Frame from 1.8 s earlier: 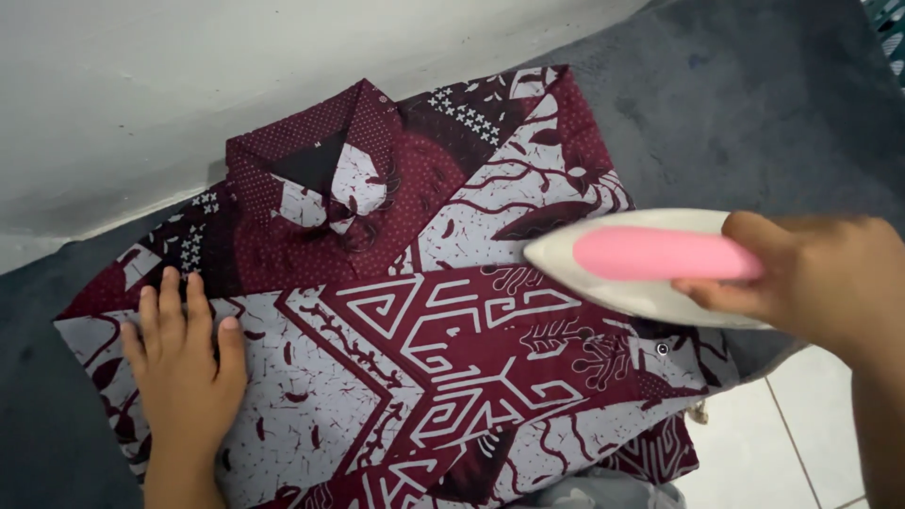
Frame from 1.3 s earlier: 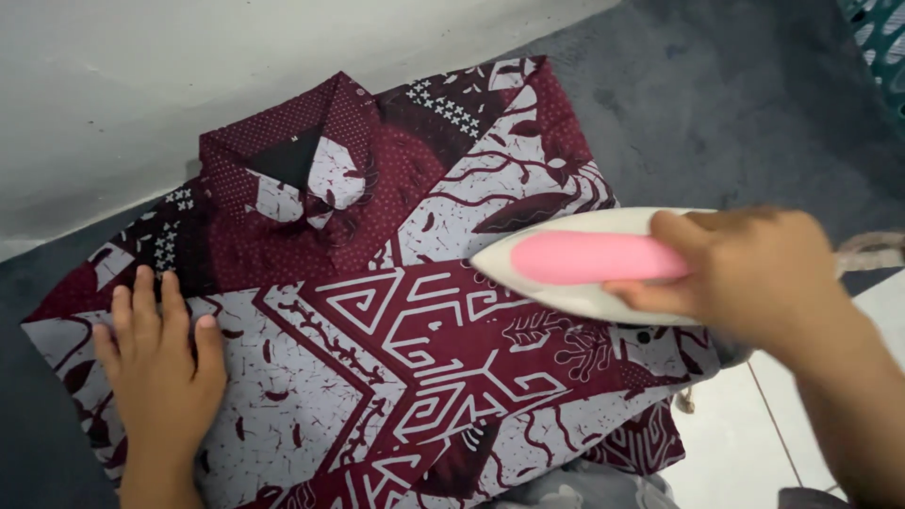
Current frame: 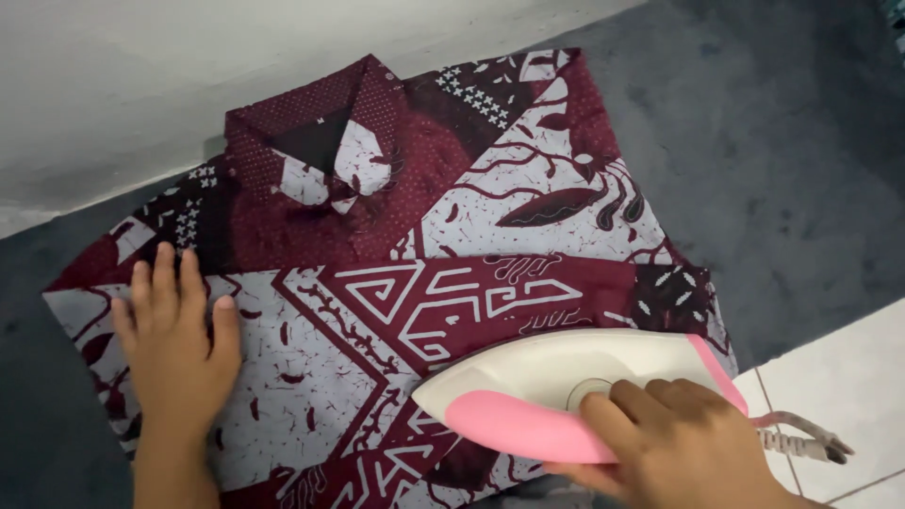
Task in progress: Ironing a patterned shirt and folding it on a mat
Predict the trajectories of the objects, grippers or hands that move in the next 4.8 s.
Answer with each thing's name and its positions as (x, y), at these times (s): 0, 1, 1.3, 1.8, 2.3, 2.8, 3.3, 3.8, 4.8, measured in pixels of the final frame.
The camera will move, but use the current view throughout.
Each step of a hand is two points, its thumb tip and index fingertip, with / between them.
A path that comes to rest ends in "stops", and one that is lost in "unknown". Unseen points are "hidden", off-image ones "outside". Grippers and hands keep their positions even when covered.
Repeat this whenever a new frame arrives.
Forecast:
pink and white iron: (583, 396) (488, 290) (561, 270) (637, 276) (616, 296) (557, 380) (490, 322) (365, 311) (186, 287)
left hand: (224, 301)/(187, 253) (220, 309)/(182, 260) (220, 307)/(181, 259) (219, 308)/(181, 260) (217, 310)/(176, 260) (214, 312)/(172, 263) (217, 315)/(168, 263) (157, 340)/(59, 287) (112, 341)/(14, 300)
right hand: (565, 461)/(606, 415) (461, 312)/(515, 272) (548, 293)/(593, 248) (642, 312)/(671, 261) (608, 338)/(648, 292) (561, 465)/(573, 397) (482, 338)/(536, 308) (348, 334)/(384, 283) (136, 300)/(193, 244)

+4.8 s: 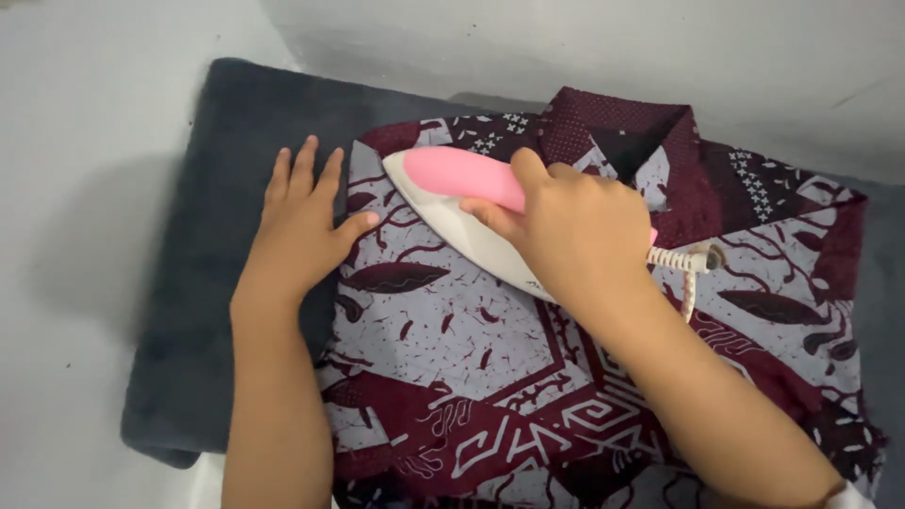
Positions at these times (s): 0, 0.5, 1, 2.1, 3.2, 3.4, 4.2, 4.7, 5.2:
pink and white iron: (509, 219) (485, 207) (454, 213) (444, 314) (447, 160) (456, 186) (490, 305) (537, 384) (631, 296)
left hand: (376, 220)/(335, 151) (355, 209)/(324, 144) (292, 148)/(295, 129) (352, 194)/(355, 208) (311, 163)/(320, 168) (312, 168)/(321, 172) (365, 213)/(361, 179) (382, 251)/(369, 182) (384, 250)/(370, 180)
right hand: (469, 207)/(537, 191) (441, 197)/(506, 169) (409, 197)/(465, 164) (409, 351)/(467, 321) (404, 143)/(471, 110) (414, 168)/(477, 137) (447, 309)/(503, 283) (503, 435)/(550, 396) (613, 277)/(677, 264)

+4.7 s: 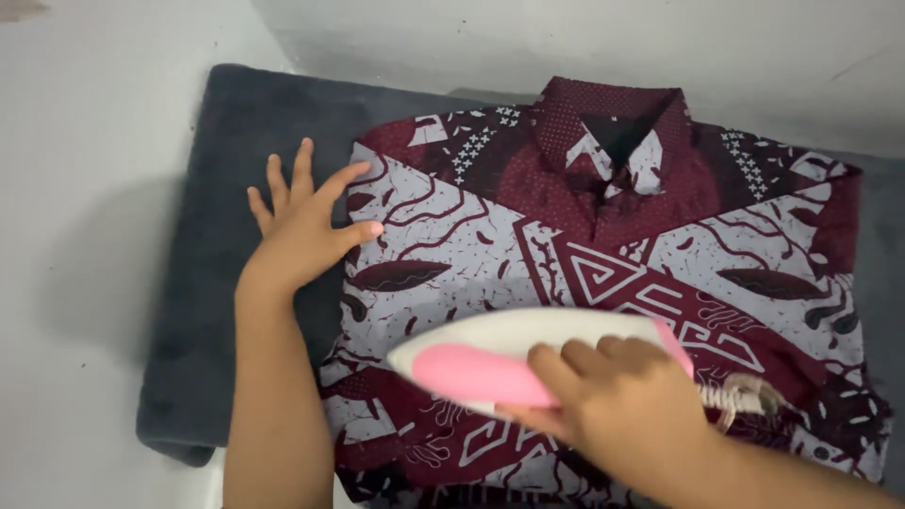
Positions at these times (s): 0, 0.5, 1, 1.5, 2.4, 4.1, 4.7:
pink and white iron: (540, 362) (633, 271) (637, 398) (685, 304) (747, 334) hidden outside
left hand: (382, 239)/(365, 171) (384, 238)/(367, 169) (380, 240)/(363, 175) (373, 241)/(359, 175) (363, 240)/(345, 176) (640, 438)/(673, 353) outside/(796, 453)
right hand: (508, 413)/(554, 373) (612, 253)/(676, 237) (598, 446)/(646, 410) (640, 312)/(703, 293) (690, 360)/(747, 337) unknown

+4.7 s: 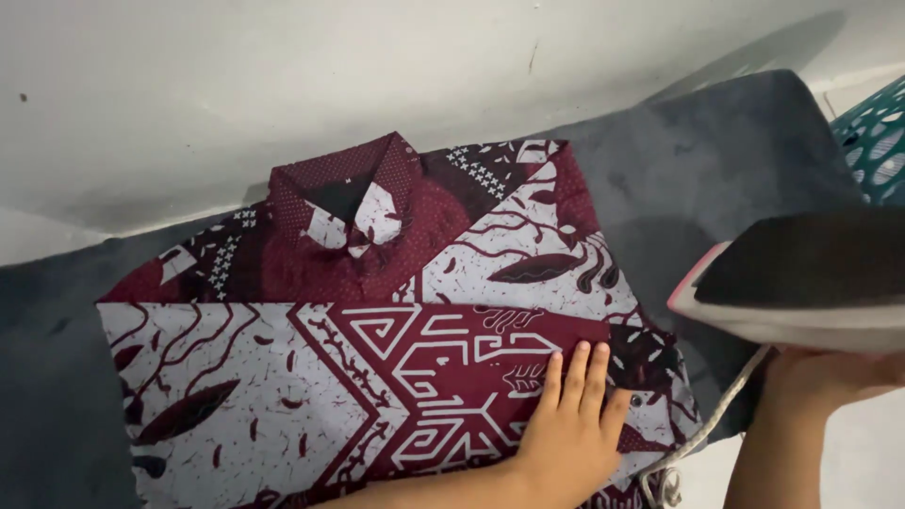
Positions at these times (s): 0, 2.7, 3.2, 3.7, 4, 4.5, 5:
pink and white iron: (806, 283) (700, 248) stops
maroon patterned shirt: (385, 339) (187, 413) (98, 435) (257, 245) (312, 267) (330, 289) (336, 270)
right hand: outside/(890, 305) (234, 307)/(196, 247) (261, 265)/(265, 241) unknown

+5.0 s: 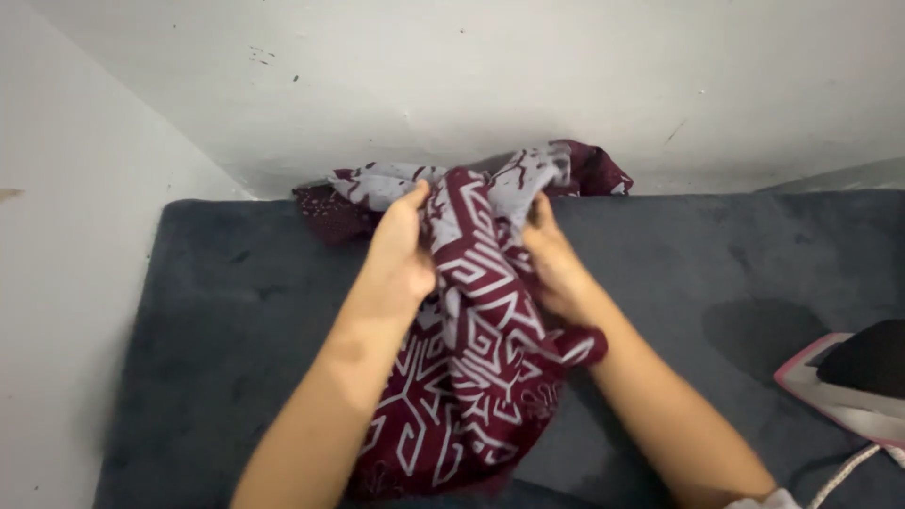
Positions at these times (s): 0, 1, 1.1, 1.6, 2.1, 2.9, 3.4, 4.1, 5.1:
maroon patterned shirt: (467, 311) (504, 230) (492, 239) (498, 247) (498, 280) (494, 280) (483, 278) (496, 295) (492, 322)
left hand: (425, 182)/(456, 180) (323, 169)/(345, 168) (332, 182)/(347, 178) (460, 227)/(457, 231) (274, 244)/(295, 237) (237, 195)/(247, 198) (277, 204)/(263, 192) (249, 360)/(261, 348) (263, 403)/(264, 407)
right hand: (514, 211)/(515, 187) (695, 154)/(677, 135) (654, 158)/(645, 143) (661, 172)/(636, 171) (742, 191)/(732, 204) (739, 177)/(725, 179) (680, 198)/(681, 201) (786, 326)/(782, 318) (724, 414)/(757, 382)

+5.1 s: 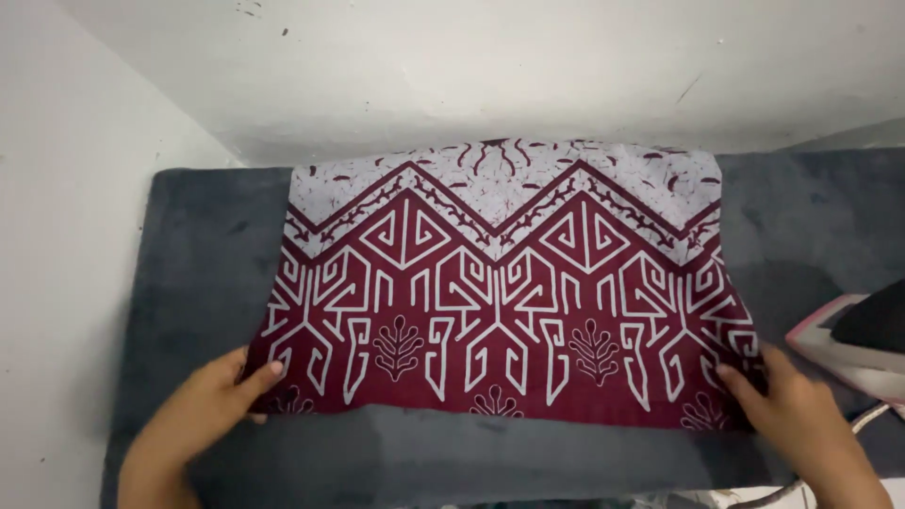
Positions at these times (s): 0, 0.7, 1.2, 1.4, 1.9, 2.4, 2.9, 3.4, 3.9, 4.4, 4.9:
maroon patterned shirt: (498, 283) (499, 263) (498, 255) (501, 254) (503, 274) (502, 276) (502, 276) (502, 276) (506, 271) (508, 269) (506, 256)
left hand: (276, 358)/(276, 364) (295, 137)/(290, 158) (309, 154)/(284, 149) (446, 149)/(443, 149) (388, 147)/(378, 186) (407, 173)/(408, 159) (522, 363)/(510, 280) (495, 405)/(503, 337) (510, 421)/(507, 365) (502, 351)/(495, 343) (440, 359)/(440, 284)
right hand: (724, 371)/(759, 341) (694, 142)/(715, 150) (673, 130)/(700, 108) (551, 139)/(547, 135) (605, 139)/(617, 158) (610, 153)/(612, 143) (518, 329)/(516, 259) (541, 385)/(521, 327) (538, 375)/(528, 344) (558, 378)/(536, 330) (568, 324)/(560, 272)

